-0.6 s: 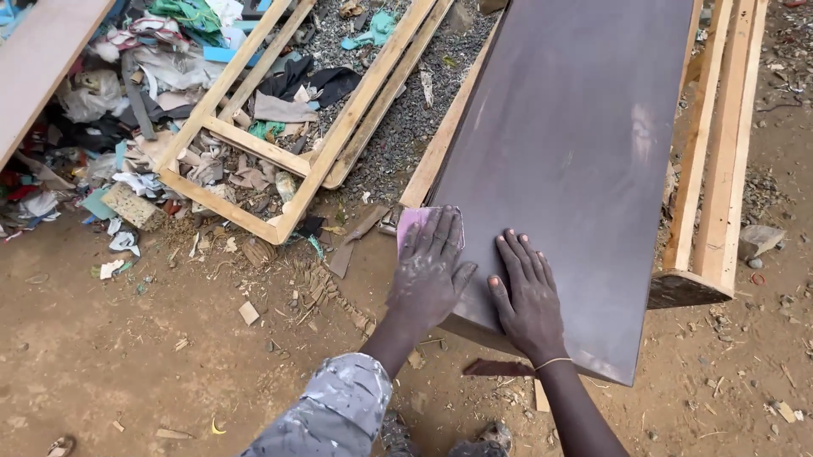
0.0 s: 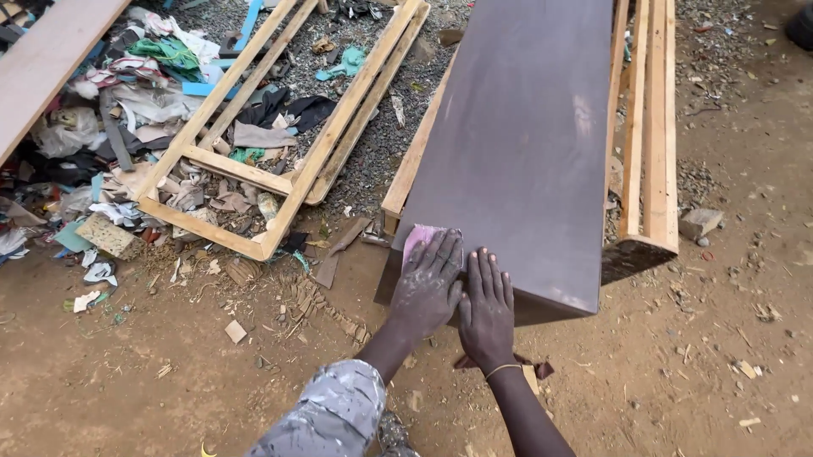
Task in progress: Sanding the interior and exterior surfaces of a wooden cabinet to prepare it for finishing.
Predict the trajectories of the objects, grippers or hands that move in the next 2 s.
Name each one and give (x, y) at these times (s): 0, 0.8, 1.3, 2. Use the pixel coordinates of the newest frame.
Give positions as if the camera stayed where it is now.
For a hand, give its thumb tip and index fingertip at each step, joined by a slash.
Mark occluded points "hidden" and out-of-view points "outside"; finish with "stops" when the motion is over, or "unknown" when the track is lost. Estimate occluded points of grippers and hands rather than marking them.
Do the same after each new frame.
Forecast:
pink sandpaper sheet: (429, 246) (436, 188) (452, 128) (467, 44)
left hand: (459, 280)/(463, 237) (452, 216)/(463, 185) (465, 158)/(475, 128) (481, 65)/(486, 38)
right hand: (463, 293)/(471, 252) (439, 208)/(462, 203) (452, 138)/(474, 143) (458, 32)/(479, 43)

